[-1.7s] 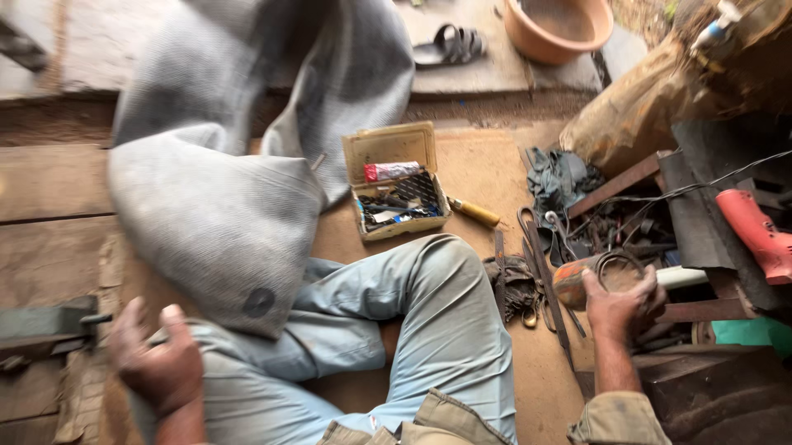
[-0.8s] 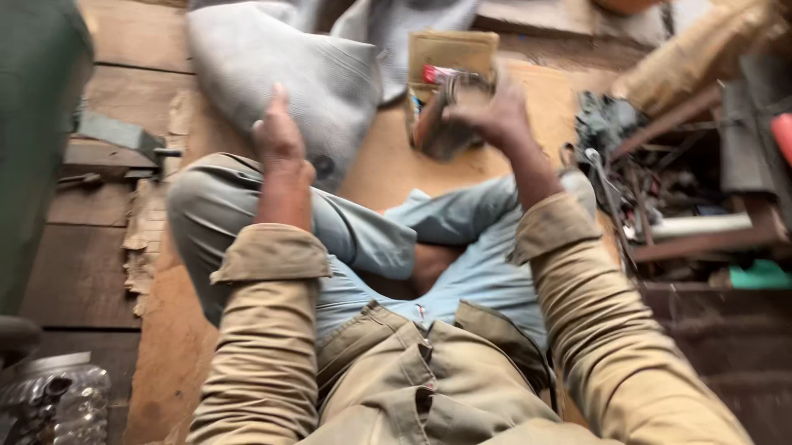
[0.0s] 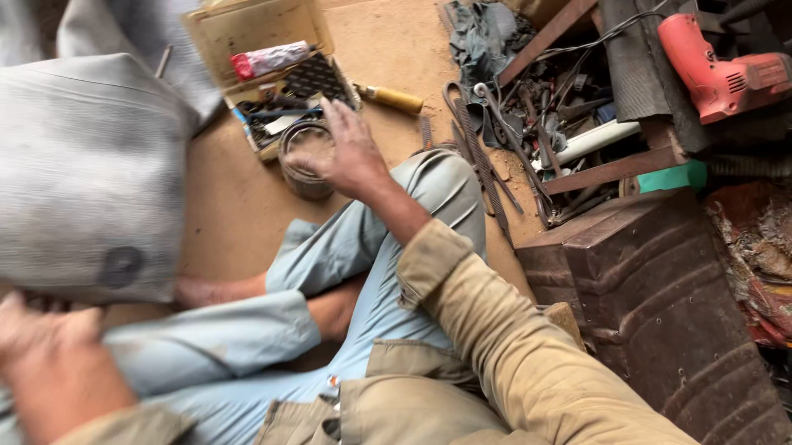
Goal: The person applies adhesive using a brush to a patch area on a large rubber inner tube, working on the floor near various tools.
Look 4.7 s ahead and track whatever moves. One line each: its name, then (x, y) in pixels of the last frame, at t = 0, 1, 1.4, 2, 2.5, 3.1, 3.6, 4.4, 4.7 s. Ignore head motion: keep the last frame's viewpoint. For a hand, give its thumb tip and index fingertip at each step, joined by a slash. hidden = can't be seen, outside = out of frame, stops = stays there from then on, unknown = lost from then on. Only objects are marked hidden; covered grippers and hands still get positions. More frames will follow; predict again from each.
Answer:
dark-handled brush: hidden (560, 109) (559, 115) (536, 139) (420, 124) (394, 143) stops
yellowish plastic box with hinged lid: (275, 84) (275, 84) (275, 84) (275, 84) (275, 84) (275, 84) (275, 84) (272, 82) (290, 103)
large grey rubber inner tube: (93, 148) (111, 126) (68, 165) (82, 149) (42, 129) (70, 156) stops
left hand: (10, 261)/(38, 229) (71, 207)/(82, 182) (11, 241)/(11, 213) (22, 257)/(37, 226) (71, 289)/(103, 265) (102, 307)/(101, 297) (246, 296)/(238, 282) (266, 253)/(239, 237) (263, 251)/(236, 236)
right hand: (297, 158)/(327, 95) (556, 102)/(558, 94) (548, 116)/(556, 109) (526, 125)/(533, 137) (366, 104)/(376, 106) (372, 102)/(376, 101) (319, 80)/(318, 64) (321, 61)/(316, 40) (374, 17)/(359, 35)

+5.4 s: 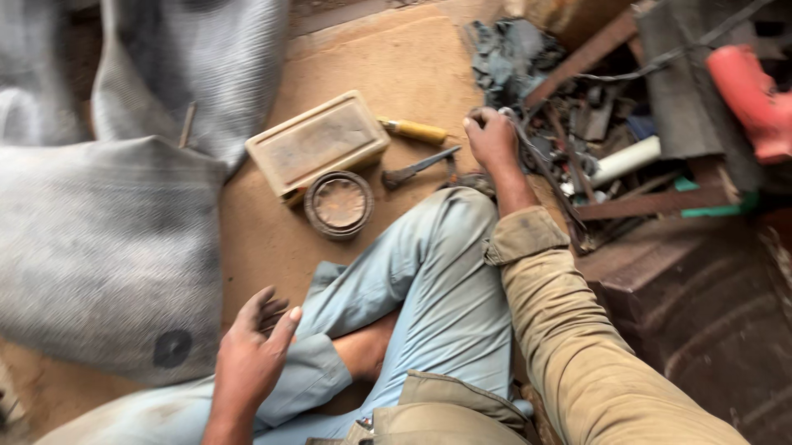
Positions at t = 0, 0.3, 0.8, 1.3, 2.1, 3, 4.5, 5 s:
orange adhesive tin can: (338, 205) (338, 205) (331, 212) (288, 241) (290, 227) (286, 227) (276, 252) (276, 252)
round metal can lid: (339, 201) (339, 201) (339, 201) (339, 201) (339, 201) (339, 201) (252, 173) (243, 190)
long flat metal file: hidden hidden (478, 199) (280, 298) (242, 255) (367, 199) (488, 211) hidden
left hand: (296, 311)/(268, 291) (323, 284)/(289, 256) (357, 237)/(293, 178) (324, 252)/(235, 216) (331, 235)/(246, 216) (324, 230)/(249, 216) (181, 149)/(215, 155) (12, 398)/outside
right hand: (460, 126)/(466, 126) (450, 188)/(468, 186) (486, 153)/(487, 156) (435, 88)/(433, 90) (430, 91)/(401, 126) (438, 141)/(416, 153) (486, 211)/(495, 202) (441, 157)/(447, 143)

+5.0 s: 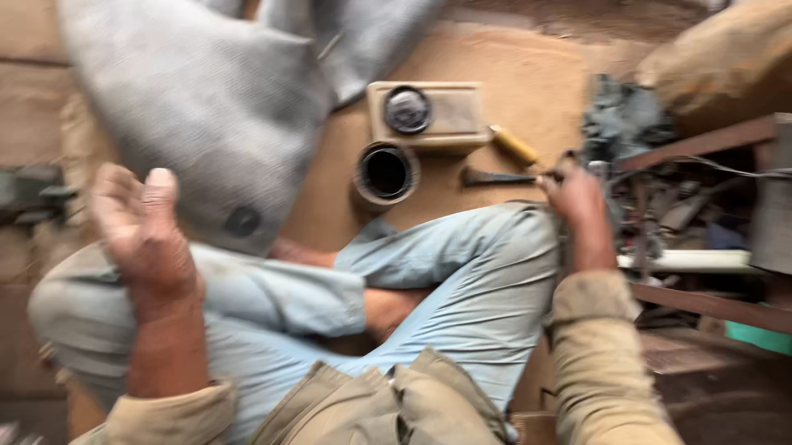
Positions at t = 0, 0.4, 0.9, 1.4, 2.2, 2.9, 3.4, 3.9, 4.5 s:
dark-handled brush: (497, 178) (513, 170) (506, 182) (508, 149) (516, 130) (466, 169) (408, 171) (412, 167) (456, 153)
large grey rubber inner tube: (217, 87) (221, 107) (217, 92) (205, 96) (205, 70) (215, 66) (210, 81) (205, 83) (206, 93)
left hand: (167, 173)/(141, 165) (190, 176)/(192, 206) (205, 194)/(233, 176) (214, 197)/(238, 176) (229, 206)/(248, 185) stops
right hand: (545, 185)/(556, 176) (524, 186)/(526, 165) (524, 193)/(525, 181) (550, 165)/(545, 151) (598, 120)/(568, 119) (497, 168)/(492, 157) (418, 169)/(424, 161) (422, 166)/(425, 162) (501, 146)/(495, 144)

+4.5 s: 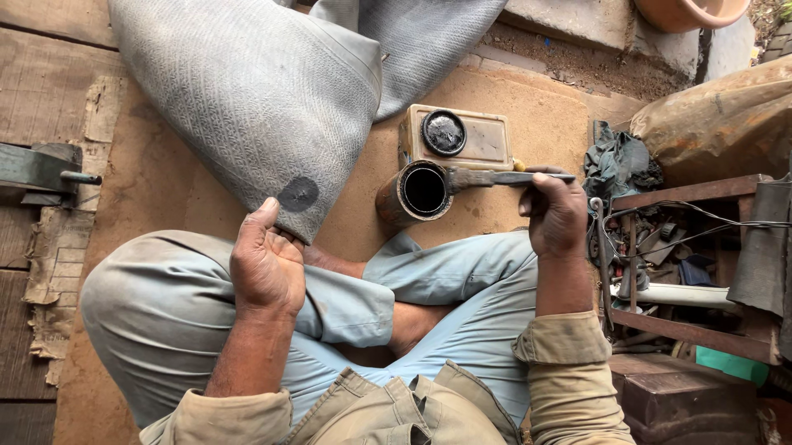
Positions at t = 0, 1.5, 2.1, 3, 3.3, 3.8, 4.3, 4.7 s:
dark-handled brush: (507, 178) (517, 171) (490, 179) (447, 156) (368, 176) (350, 199) (339, 211) (340, 201)
large grey rubber inner tube: (266, 80) (260, 82) (257, 85) (263, 84) (256, 83) (250, 88) (252, 89) (255, 94)
left hand: (263, 201)/(280, 182) (262, 203)/(277, 184) (260, 203)/(273, 185) (251, 188)/(271, 175) (253, 191)/(276, 180) (250, 189)/(278, 184) (253, 192)/(279, 184) (248, 196)/(278, 181)
right hand: (535, 175)/(528, 172) (554, 167)/(544, 166) (521, 172)/(507, 164) (490, 153)/(478, 147) (402, 174)/(395, 161) (356, 208)/(354, 190) (340, 217)/(331, 201) (322, 211)/(310, 198)

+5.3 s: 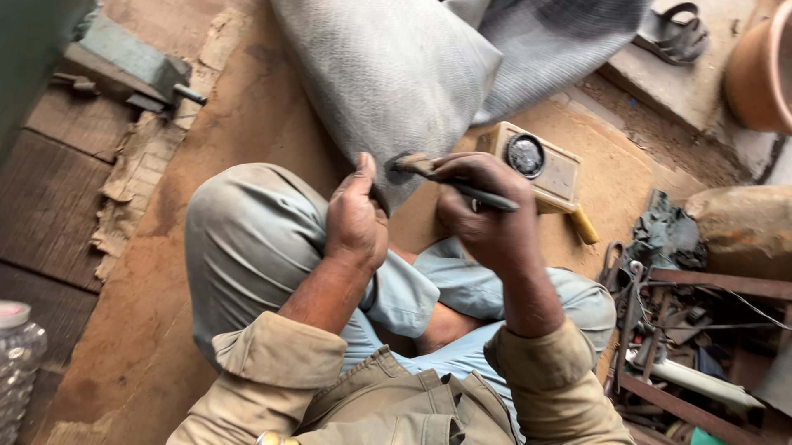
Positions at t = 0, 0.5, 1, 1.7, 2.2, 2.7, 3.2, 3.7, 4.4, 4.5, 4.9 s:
dark-handled brush: (455, 183) (454, 190) (457, 194) (448, 194) (447, 192) (443, 190) (469, 186) (460, 188) (450, 187) (481, 173) (477, 180)
left hand: (362, 158)/(385, 157) (364, 160)/(387, 160) (364, 162)/(386, 159) (361, 162)/(384, 159) (360, 160)/(378, 163) (361, 158)/(377, 164) (361, 158)/(374, 172) (366, 159)/(376, 175) (365, 160)/(382, 168) (365, 161)/(382, 169) (365, 157)/(374, 175)
right hand: (446, 192)/(441, 178) (439, 199)/(435, 184) (441, 201)/(437, 186) (440, 194)/(436, 178) (443, 192)/(440, 177) (438, 195)/(435, 179) (449, 192)/(446, 178) (447, 198)/(443, 183) (444, 187)/(447, 174) (460, 171)/(461, 163) (461, 175)/(459, 171)

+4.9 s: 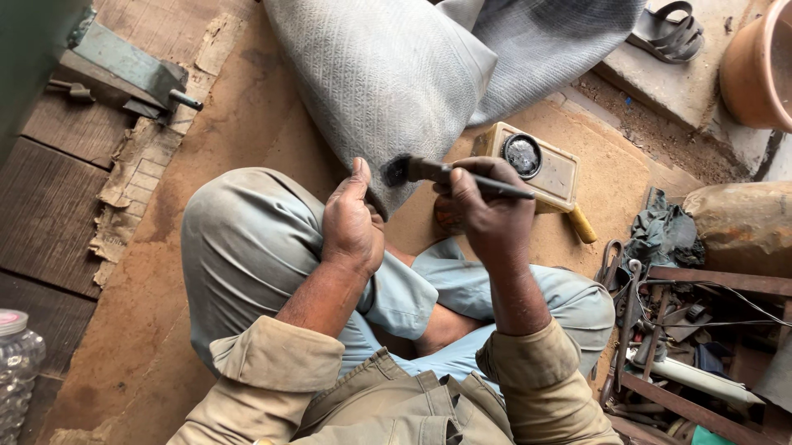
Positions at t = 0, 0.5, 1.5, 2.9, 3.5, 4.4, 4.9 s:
dark-handled brush: (468, 179) (462, 182) (452, 183) (434, 189) (450, 187) (447, 203) (449, 184)
left hand: (355, 159)/(365, 176) (353, 159)/(364, 177) (356, 157)/(366, 174) (354, 161)/(377, 159) (353, 162)/(379, 160) (350, 161)/(368, 168) (350, 159)/(369, 168)
right hand: (452, 175)/(450, 170) (449, 181)/(447, 174) (448, 175)/(446, 168) (427, 177)/(427, 168) (437, 176)/(434, 171) (436, 200)/(431, 188) (438, 195)/(431, 182)

